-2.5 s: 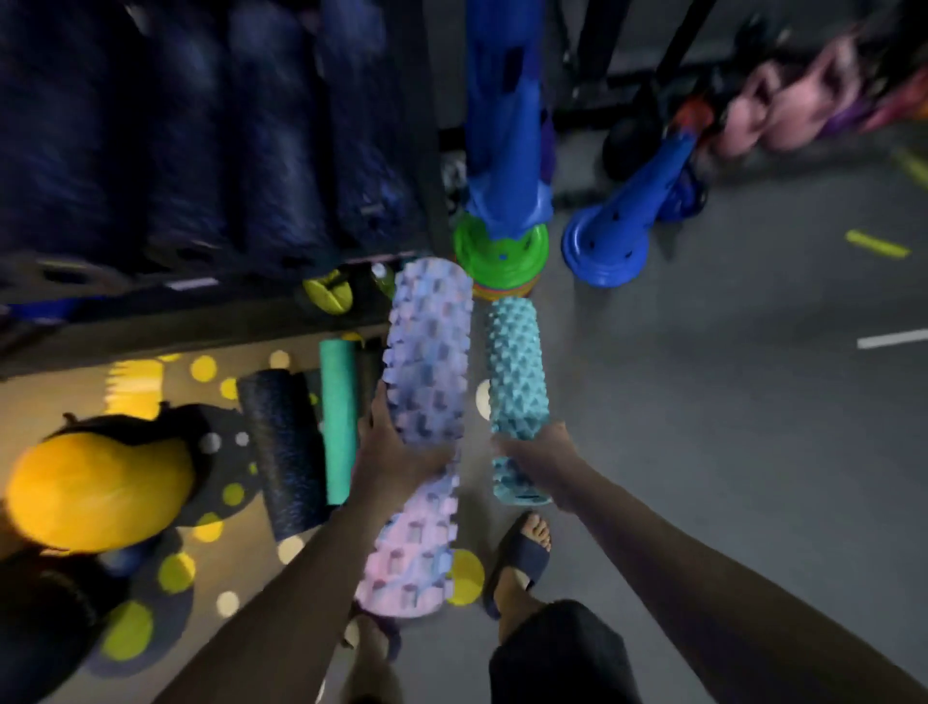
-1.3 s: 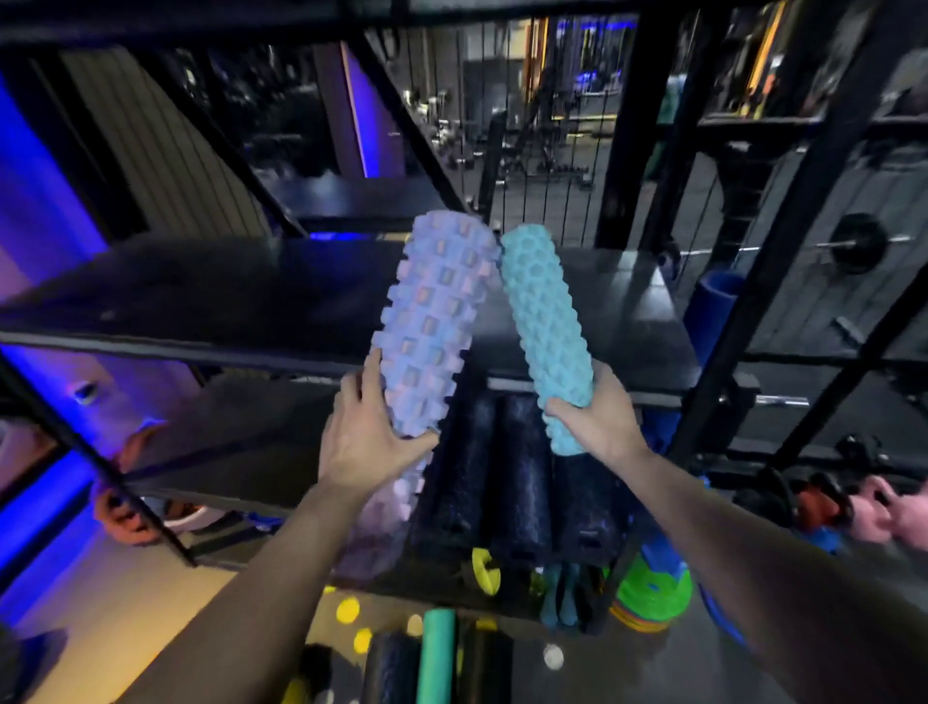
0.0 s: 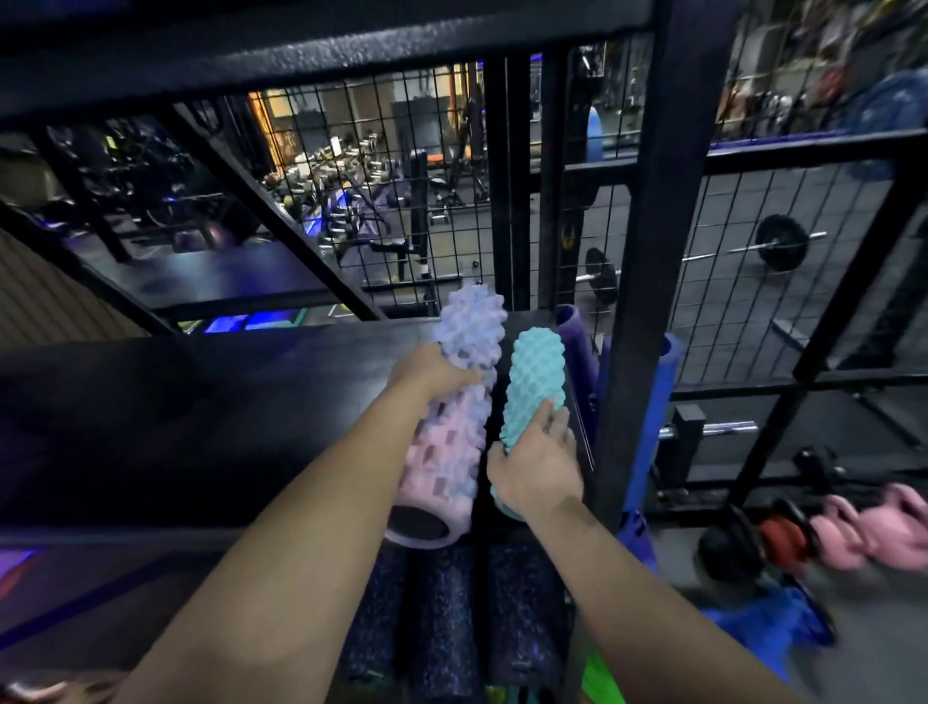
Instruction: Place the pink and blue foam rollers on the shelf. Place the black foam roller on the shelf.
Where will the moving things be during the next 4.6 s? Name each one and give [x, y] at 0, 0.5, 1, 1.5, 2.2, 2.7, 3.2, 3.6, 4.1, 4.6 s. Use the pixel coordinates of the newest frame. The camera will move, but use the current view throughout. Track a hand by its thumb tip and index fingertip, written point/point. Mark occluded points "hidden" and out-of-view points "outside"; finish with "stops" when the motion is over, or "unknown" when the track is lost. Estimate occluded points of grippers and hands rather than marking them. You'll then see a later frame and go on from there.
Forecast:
pink and lilac knobbly foam roller: [452, 418] [444, 427] [410, 453] stops
light blue knobbly foam roller: [532, 406] [532, 430] [487, 482] stops
plain black foam roller: outside outside outside outside outside outside outside outside [404, 585] [388, 569]
left hand: [485, 371]/[460, 364] [437, 387]/[432, 376] outside outside outside outside outside outside [352, 657]/[361, 663] outside
right hand: [500, 443]/[556, 403] [501, 437]/[559, 407] outside outside outside outside outside outside [376, 614]/[420, 597] outside

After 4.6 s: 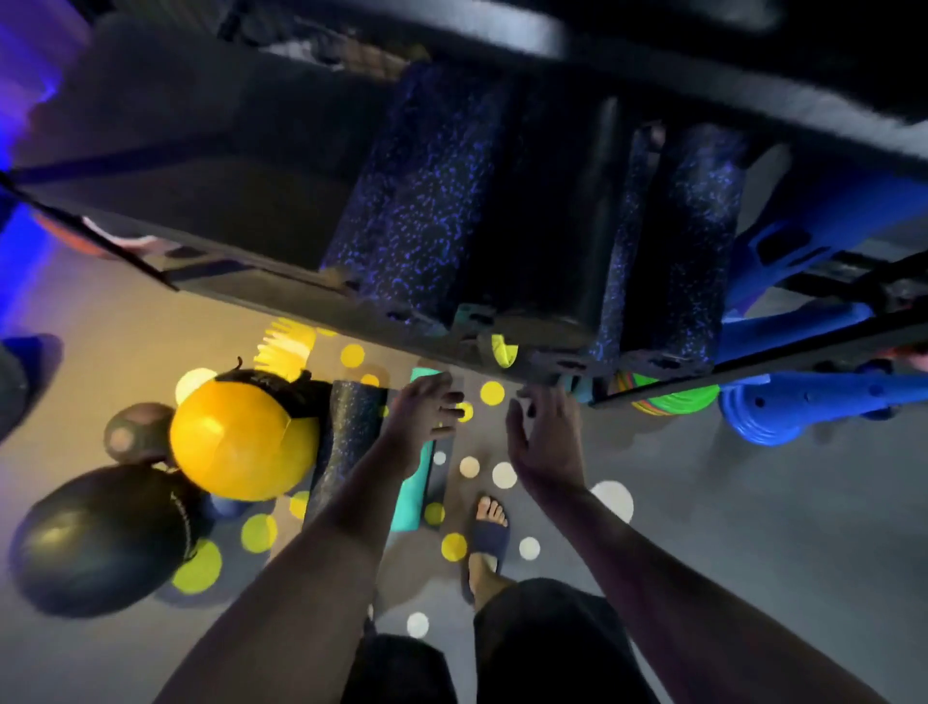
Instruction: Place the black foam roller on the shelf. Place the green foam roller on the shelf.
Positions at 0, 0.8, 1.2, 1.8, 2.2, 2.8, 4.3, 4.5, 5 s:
black blue-speckled foam roller: [345, 450] [344, 449] [336, 472] [131, 400] [368, 267] [501, 198] hidden hidden hidden
smooth green foam roller: [415, 464] [415, 464] [415, 464] [415, 464] [415, 464] [415, 464] [415, 464] [404, 443] [284, 482]
left hand: [444, 384]/[453, 384] [319, 496]/[309, 499] [323, 500]/[322, 514] [139, 509]/[177, 470] [342, 380]/[326, 306] [479, 251]/[447, 227] [333, 483]/[336, 469] [347, 494]/[353, 486] [292, 474]/[304, 484]
right hand: [520, 403]/[523, 402] [341, 496]/[360, 505] [325, 506]/[360, 507] [154, 462]/[218, 433] [379, 339]/[407, 340] [536, 260]/[550, 254] [363, 490]/[394, 489] [376, 491]/[419, 486] [289, 537]/[318, 513]

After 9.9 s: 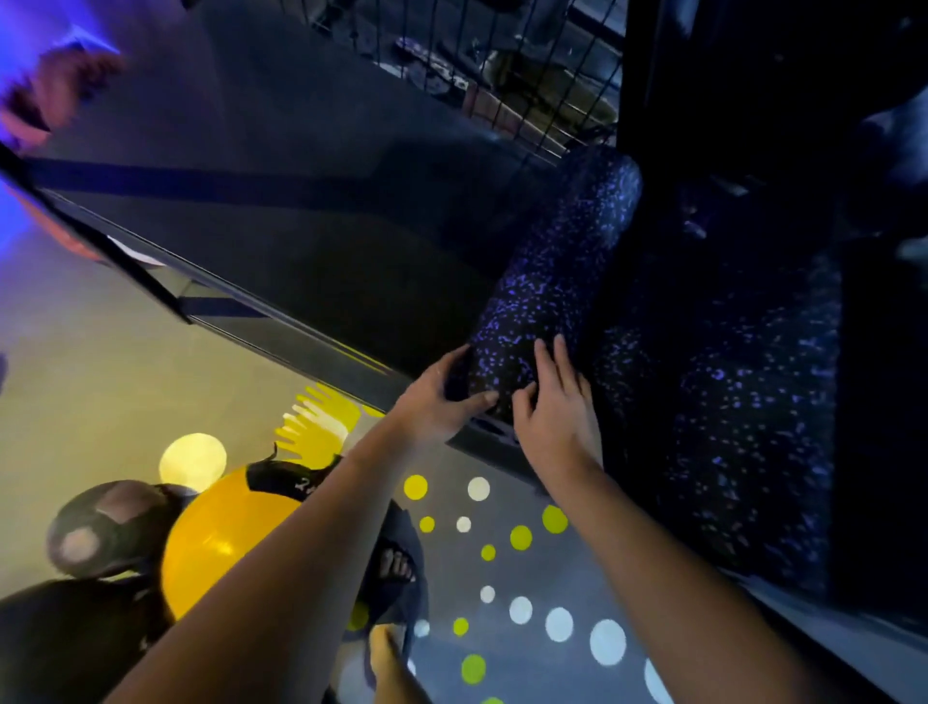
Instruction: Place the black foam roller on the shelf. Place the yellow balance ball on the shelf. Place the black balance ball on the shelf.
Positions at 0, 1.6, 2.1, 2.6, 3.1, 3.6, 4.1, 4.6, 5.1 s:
slim black blue-speckled foam roller: [554, 279] [575, 302] [575, 302] [575, 302] [575, 302] hidden hidden hidden hidden
large yellow ball: [239, 549] [142, 506] [320, 212] [444, 200] [435, 196] [465, 188] stops
large black ball: [65, 639] [65, 639] [65, 639] [65, 639] [65, 639] [65, 639] [65, 639] [72, 678] outside
left hand: [505, 400]/[471, 349] outside [175, 188]/[122, 131] [445, 180]/[440, 117] [339, 158]/[327, 109] outside outside outside outside
right hand: [529, 389]/[543, 348] [206, 381]/[213, 388] [378, 114]/[417, 117] unknown

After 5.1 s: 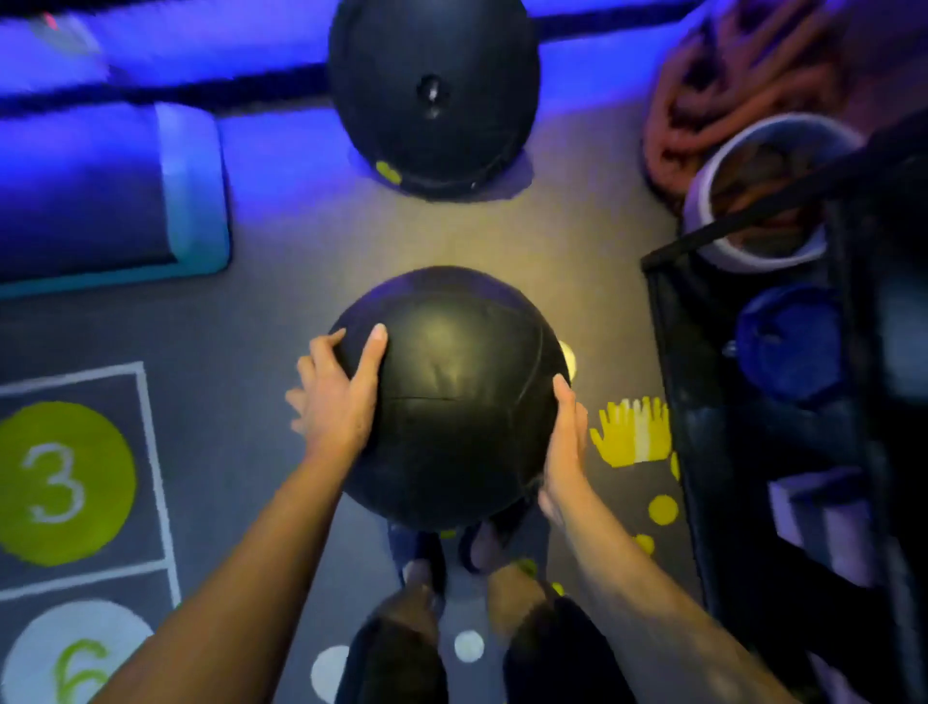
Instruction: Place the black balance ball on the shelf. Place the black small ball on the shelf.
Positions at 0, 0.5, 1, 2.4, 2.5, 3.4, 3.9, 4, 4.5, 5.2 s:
large black ball: [447, 396] outside outside outside stops
small black ball with purple patches: [491, 376] [491, 376] [491, 376] [491, 376] [491, 376] [497, 384] [686, 430] outside hidden hidden
left hand: [374, 332]/[345, 337] outside outside [858, 269]/[826, 278] [680, 289]/[659, 296] [511, 350]/[498, 358] [742, 330]/[699, 346] outside unknown
right hand: [554, 382]/[549, 387] outside outside outside [757, 363]/[753, 366] [530, 379]/[523, 392] [803, 459]/[733, 436] outside unknown

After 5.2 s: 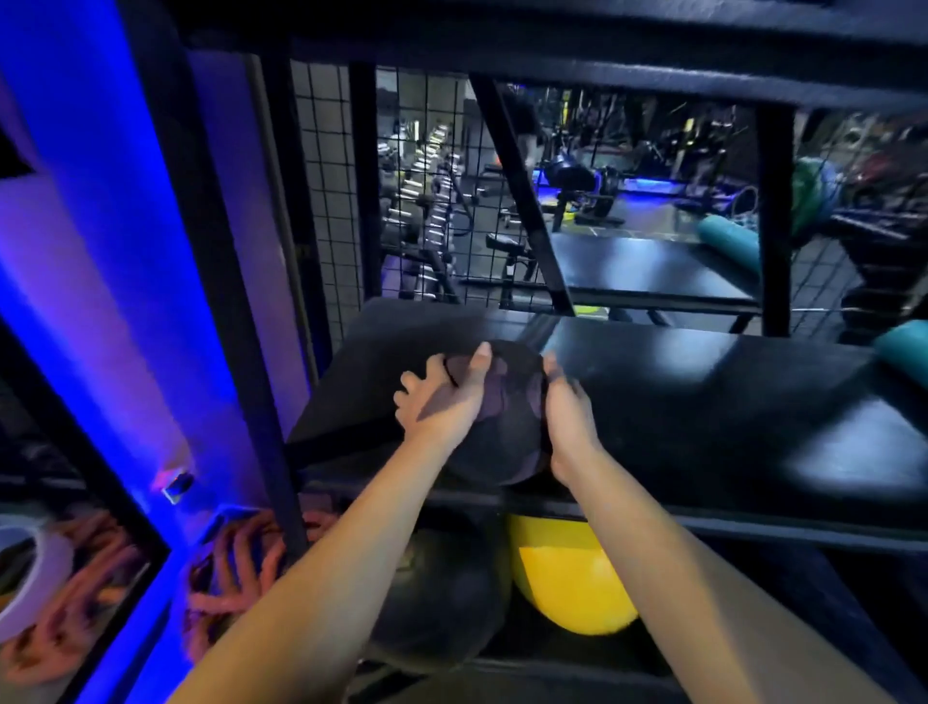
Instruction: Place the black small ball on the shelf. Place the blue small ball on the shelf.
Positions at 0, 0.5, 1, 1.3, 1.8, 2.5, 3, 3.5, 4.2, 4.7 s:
small black ball with purple patches: [496, 412] [505, 397] [476, 388] [451, 400] stops
small blue ball: outside outside outside outside outside outside outside outside outside [649, 484]
left hand: [479, 343]/[446, 356] [474, 326]/[479, 322] [411, 315]/[395, 320] [449, 409]/[440, 392] [431, 531]/[426, 464] [449, 660]/[469, 642] outside outside outside [602, 445]/[602, 434]
right hand: [543, 353]/[528, 370] [557, 339]/[544, 361] [606, 410]/[600, 431] [638, 498]/[624, 505] [612, 577]/[592, 562] [566, 681]/[557, 662] outside outside outside [611, 509]/[664, 429]

